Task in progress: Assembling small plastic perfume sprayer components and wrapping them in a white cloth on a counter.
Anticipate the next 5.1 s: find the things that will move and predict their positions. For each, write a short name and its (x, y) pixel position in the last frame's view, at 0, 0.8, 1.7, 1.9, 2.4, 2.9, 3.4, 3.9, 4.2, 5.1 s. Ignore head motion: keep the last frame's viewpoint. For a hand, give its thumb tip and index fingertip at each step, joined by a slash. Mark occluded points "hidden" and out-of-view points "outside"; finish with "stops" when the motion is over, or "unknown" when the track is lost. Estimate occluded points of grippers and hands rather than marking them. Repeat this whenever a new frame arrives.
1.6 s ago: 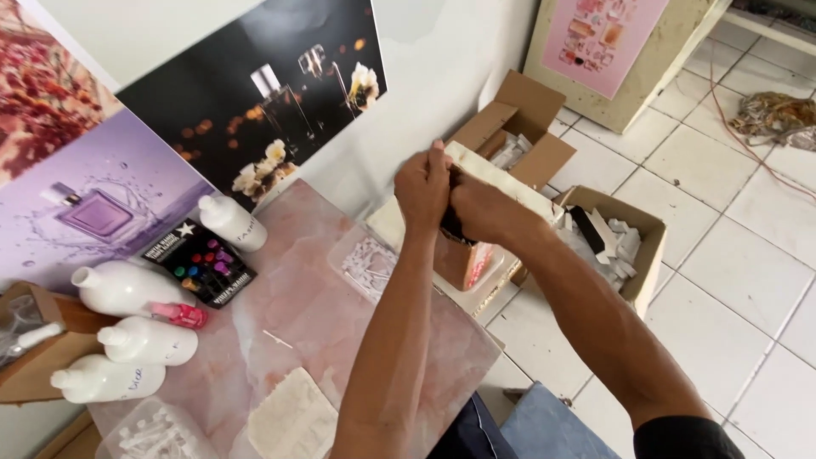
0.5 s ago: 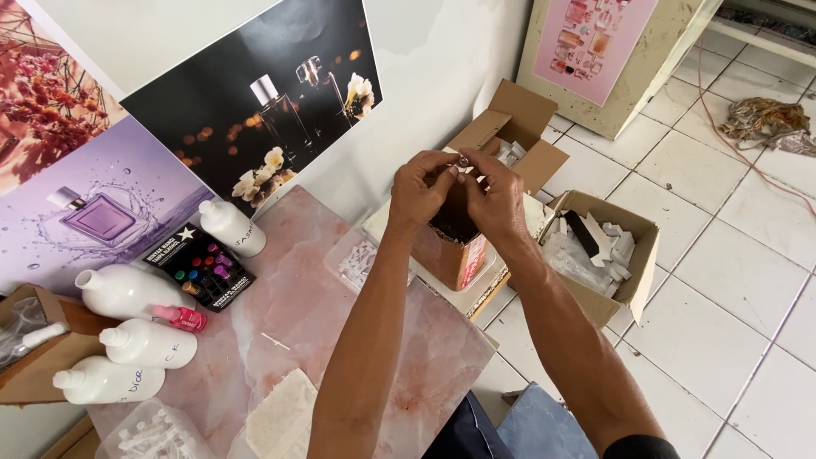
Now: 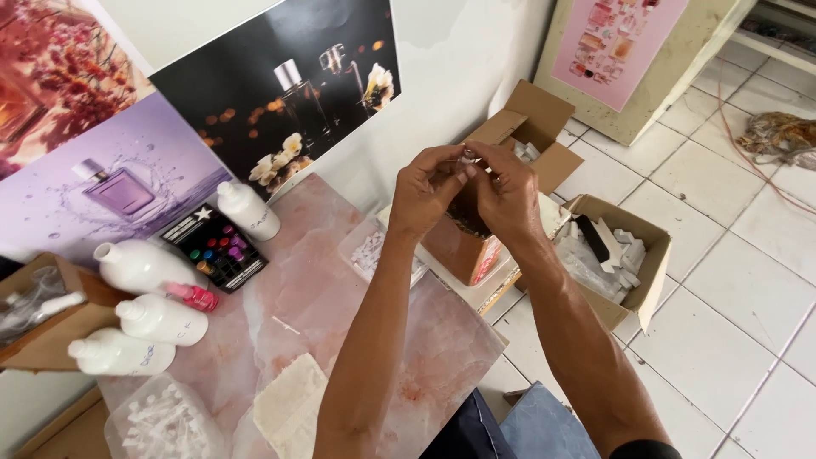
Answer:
small clear glass vial: (467, 157) (289, 372) (281, 377) (278, 381) (271, 369) (271, 369) (266, 372) (262, 368) (257, 370) hidden
white cloth: (291, 405) (291, 405) (291, 405) (291, 405) (291, 405) (291, 405) (291, 405) (299, 377) (288, 367) (284, 372)
left hand: (468, 175)/(463, 148) (305, 361)/(286, 357) (287, 373)/(271, 371) (285, 375)/(270, 370) (278, 366)/(267, 360) (280, 365)/(267, 361) (274, 366)/(261, 362) (272, 365)/(257, 360) (265, 368)/(251, 361) (273, 367)/(266, 357)
right hand: (470, 165)/(464, 145) (295, 367)/(282, 361) (292, 382)/(289, 383) (291, 374)/(288, 375) (283, 368)/(283, 368) (290, 438)/(295, 456) (290, 352)/(310, 370) (300, 360)/(312, 355) (293, 336)/(295, 342) (276, 356)/(276, 353)

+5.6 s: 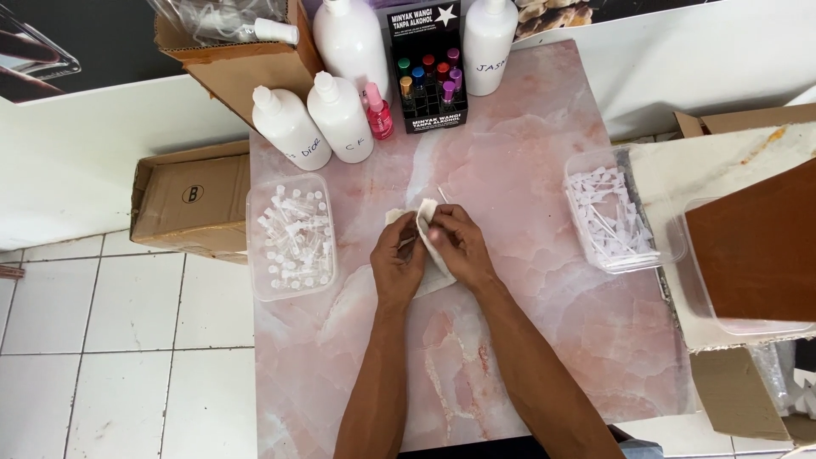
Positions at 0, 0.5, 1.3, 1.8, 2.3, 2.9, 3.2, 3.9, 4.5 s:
small clear glass vial: hidden (416, 232) (411, 188) (409, 163) (402, 145) (409, 138) (413, 135) (409, 134) (415, 142)
white cloth: (428, 245) (430, 237) (422, 245) (427, 193) (428, 179) (439, 158) (443, 152) (439, 151) (441, 158)
left hand: (425, 236)/(417, 216) (423, 233)/(417, 214) (411, 223)/(408, 208) (410, 171)/(403, 155) (403, 152)/(396, 136) (408, 144)/(404, 129) (410, 145)/(410, 130) (410, 139)/(407, 126) (418, 148)/(412, 132)
right hand: (423, 231)/(421, 224) (448, 212)/(436, 213) (412, 225)/(416, 209) (437, 163)/(429, 158) (438, 151)/(444, 144) (450, 137)/(442, 136) (462, 127)/(446, 130) (426, 146)/(427, 146) (483, 131)/(446, 146)

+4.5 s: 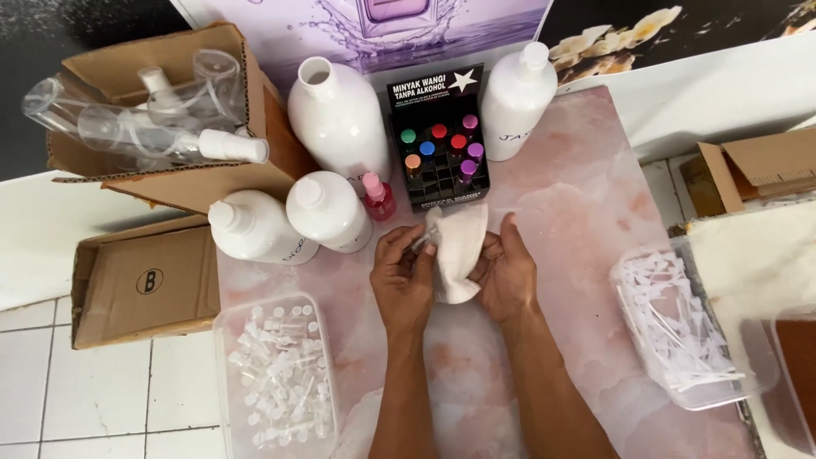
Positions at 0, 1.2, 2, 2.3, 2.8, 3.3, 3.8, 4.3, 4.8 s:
small clear glass vial: (426, 238) (435, 233) (433, 233) (434, 237) (426, 238) (421, 233) (439, 238) (445, 237) (445, 235)
left hand: (431, 246)/(422, 227) (442, 241)/(431, 220) (439, 245)/(433, 222) (441, 249)/(433, 225) (432, 244)/(424, 224) (433, 244)/(422, 225) (444, 244)/(435, 226) stops
right hand: (508, 217)/(463, 235) (440, 238)/(444, 221) (453, 238)/(441, 234) (449, 234)/(450, 258) (450, 236)/(447, 239) (467, 239)/(454, 224) (441, 242)/(442, 235) (448, 238)/(443, 234) (453, 239)/(449, 229)

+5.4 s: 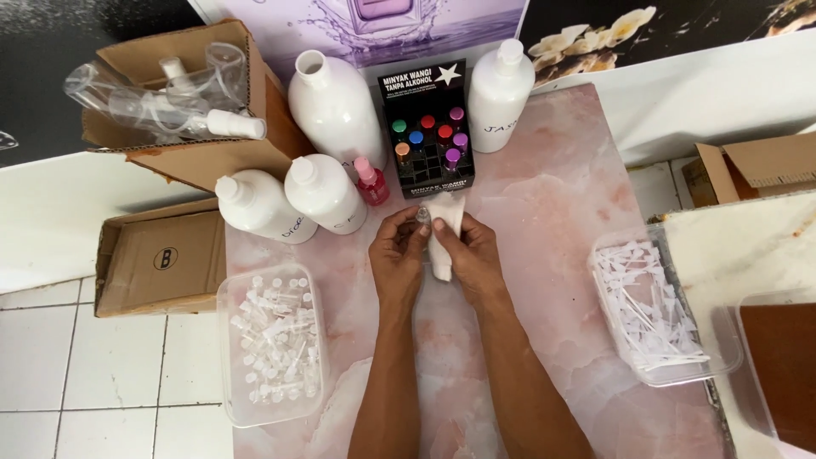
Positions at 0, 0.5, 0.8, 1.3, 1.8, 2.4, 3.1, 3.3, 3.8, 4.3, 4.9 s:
white cloth: (444, 232) (441, 230) (450, 227) (442, 242) (430, 256) (440, 237) (446, 236) (436, 231) (440, 240) (436, 241) (433, 246)
left hand: (427, 226)/(418, 207) (428, 228)/(419, 204) (411, 224)/(407, 203) (429, 235)/(431, 217) (426, 227)/(419, 208) (429, 224)/(421, 205) (433, 232)/(430, 208) (449, 231)/(441, 217) (445, 236)/(439, 226) (440, 231)/(441, 217) (428, 233)/(430, 209)
right hand: (444, 213)/(431, 220) (434, 223)/(432, 215) (467, 216)/(461, 212) (449, 227)/(450, 223) (422, 236)/(429, 222) (446, 223)/(439, 213) (458, 219)/(453, 214) (442, 224)/(445, 213) (451, 219)/(447, 218) (441, 224)/(441, 218) (441, 222)/(431, 223)

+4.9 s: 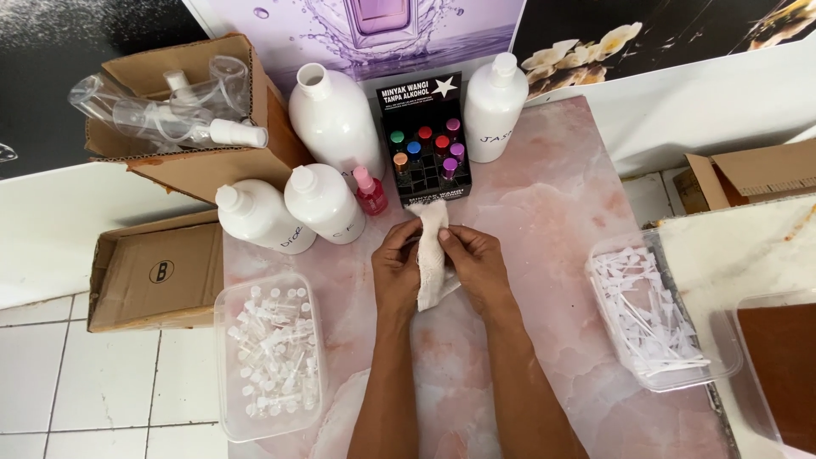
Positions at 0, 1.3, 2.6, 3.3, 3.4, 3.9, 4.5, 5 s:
white cloth: (431, 254) (435, 239) (435, 249) (432, 240) (432, 241) (435, 248) (433, 237) (428, 244)
left hand: (425, 240)/(427, 217) (421, 233)/(411, 222) (425, 235)/(421, 222) (423, 239)/(421, 228) (425, 239)/(425, 230) (421, 234)/(427, 240) (409, 229)/(418, 232) (416, 227)/(421, 229)
right hand: (438, 229)/(428, 231) (441, 232)/(437, 228) (429, 240)/(434, 234) (434, 240)/(435, 226) (436, 240)/(435, 230) (437, 230)/(430, 240) (423, 248)/(438, 210) (424, 241)/(426, 227)

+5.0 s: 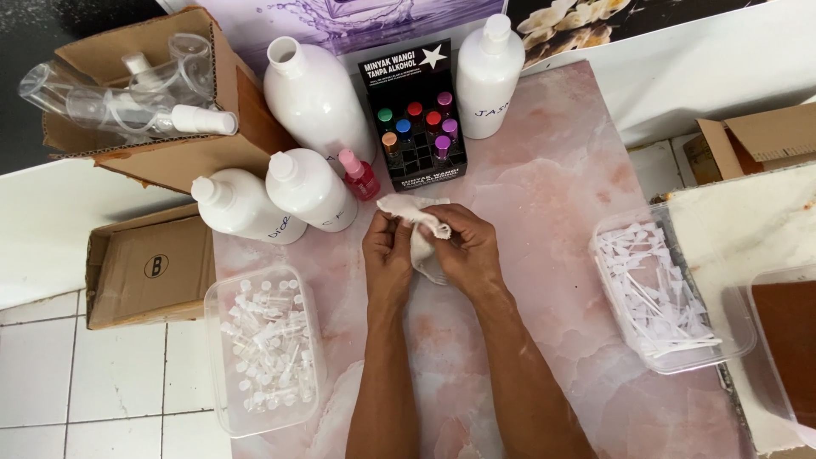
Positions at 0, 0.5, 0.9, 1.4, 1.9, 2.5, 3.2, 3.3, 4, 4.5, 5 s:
small clear glass vial: hidden hidden hidden hidden (410, 232) hidden hidden hidden hidden (423, 206) (409, 218)
white cloth: (421, 229) (431, 221) (430, 223) (426, 222) (430, 244) (428, 233) (437, 240) (436, 235) (432, 237) (439, 227) (427, 239)
left hand: (408, 212)/(413, 214) (413, 214)/(416, 210) (407, 216)/(408, 215) (396, 210)/(401, 217) (400, 215)/(407, 226) (420, 220)/(418, 216) (427, 227)/(421, 214) (421, 223)/(410, 207) (422, 220)/(421, 208) (422, 224)/(417, 199) (403, 218)/(414, 210)
right hand: (417, 226)/(419, 212) (428, 222)/(428, 211) (466, 211)/(422, 226) (449, 221)/(430, 196) (423, 239)/(425, 224) (429, 233)/(425, 222) (438, 214)/(431, 220) (427, 216)/(425, 218) (426, 222)/(428, 212) (449, 204)/(440, 213) (432, 224)/(427, 207)

